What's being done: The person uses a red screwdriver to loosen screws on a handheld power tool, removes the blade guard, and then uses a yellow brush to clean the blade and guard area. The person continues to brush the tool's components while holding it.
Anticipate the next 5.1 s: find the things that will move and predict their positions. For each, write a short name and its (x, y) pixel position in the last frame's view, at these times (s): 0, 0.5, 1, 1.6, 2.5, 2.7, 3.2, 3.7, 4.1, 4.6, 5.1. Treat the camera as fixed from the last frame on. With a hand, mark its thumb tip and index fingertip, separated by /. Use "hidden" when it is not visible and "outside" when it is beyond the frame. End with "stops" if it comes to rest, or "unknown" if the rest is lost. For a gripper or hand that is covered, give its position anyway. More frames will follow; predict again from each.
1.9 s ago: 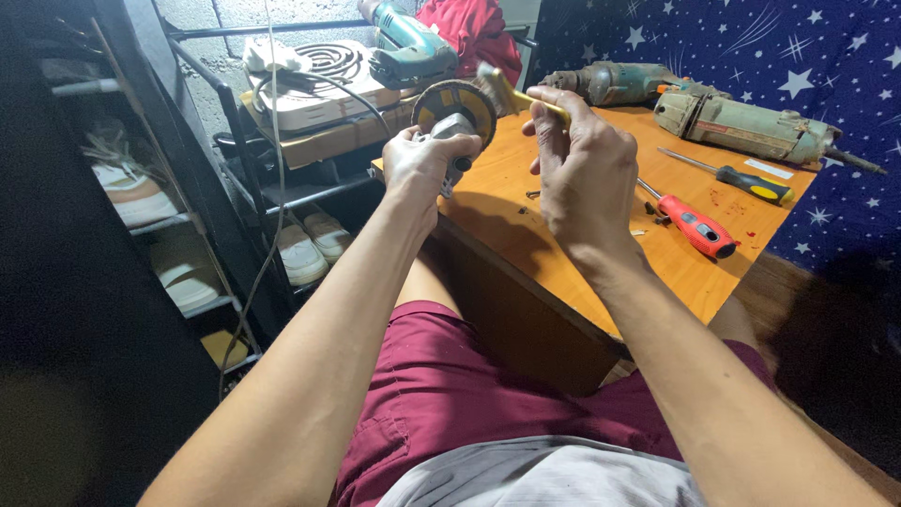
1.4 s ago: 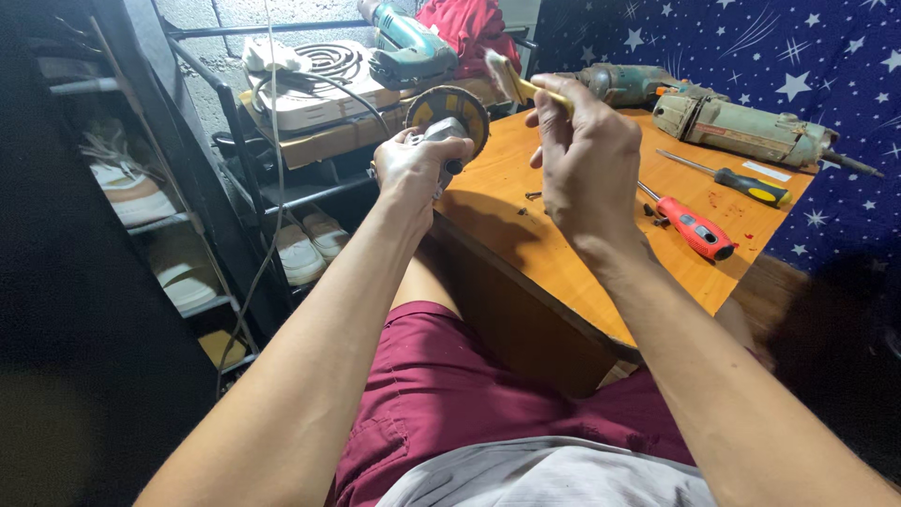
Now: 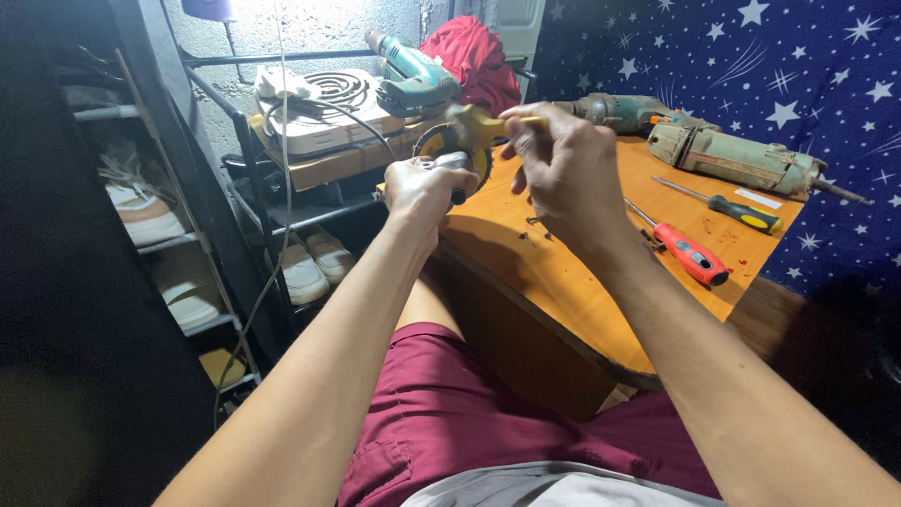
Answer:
yellow paintbrush: (496, 127) (474, 143) (520, 124) (484, 151) (480, 153) (519, 116) (537, 123) (507, 132) (534, 136) (539, 141) (533, 143)
left hand: (473, 182)/(452, 172) (467, 184)/(444, 162) (468, 183)/(441, 165) (467, 184)/(445, 167) (473, 187)/(448, 168) (472, 187)/(446, 166) (468, 188)/(437, 167) (471, 189)/(434, 162) (471, 189)/(441, 164) (469, 184)/(447, 163) (470, 184)/(449, 167)
right hand: (513, 127)/(504, 121) (500, 138)/(487, 128) (533, 121)/(525, 112) (514, 150)/(504, 149) (504, 157)/(489, 140) (533, 118)/(527, 108) (556, 110)/(546, 117) (527, 132)/(514, 131) (564, 119)/(546, 135) (580, 130)/(552, 138) (573, 129)/(549, 142)

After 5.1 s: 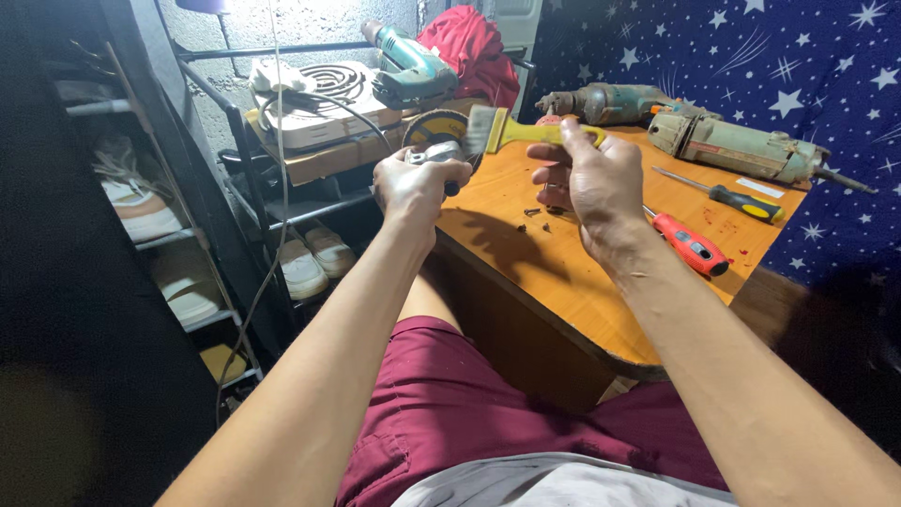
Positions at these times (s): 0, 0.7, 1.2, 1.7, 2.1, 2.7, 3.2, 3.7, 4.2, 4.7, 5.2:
grinder head with yellow cutting disc: (442, 148) (443, 149) (449, 153) (449, 151) (453, 154) (451, 156) (449, 164) stops
yellow paintbrush: (529, 132) (536, 142) (540, 115) (538, 117) (538, 139) (538, 114) (527, 145) (548, 135) (539, 137) (544, 136) (536, 157)
left hand: (466, 175)/(446, 158) (466, 162)/(436, 153) (471, 175)/(443, 160) (466, 158)/(445, 155) (470, 163)/(450, 158) (468, 164)/(450, 161) (449, 150)/(432, 154) (439, 150)/(433, 160) stops
right hand: (570, 118)/(546, 131) (567, 123)/(546, 140) (577, 98)/(555, 121) (574, 101)/(552, 119) (571, 119)/(543, 133) (583, 105)/(559, 116) (557, 130)/(541, 141) (573, 119)/(551, 125) (564, 124)/(548, 130) (577, 118)/(549, 128) (569, 134)/(552, 150)

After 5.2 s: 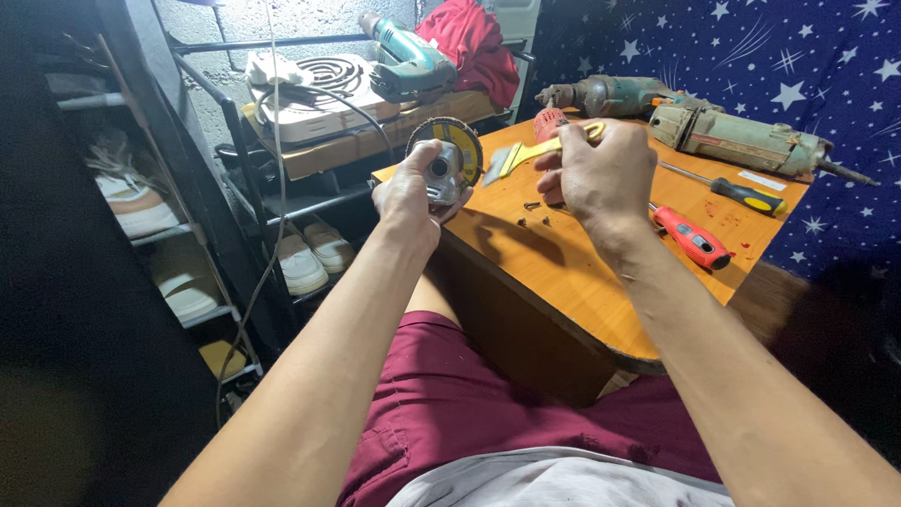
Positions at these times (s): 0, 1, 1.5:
yellow paintbrush: (535, 151) (508, 153) (506, 147)
right hand: (568, 127)/(552, 143) (523, 132)/(521, 145) (523, 128)/(518, 134)

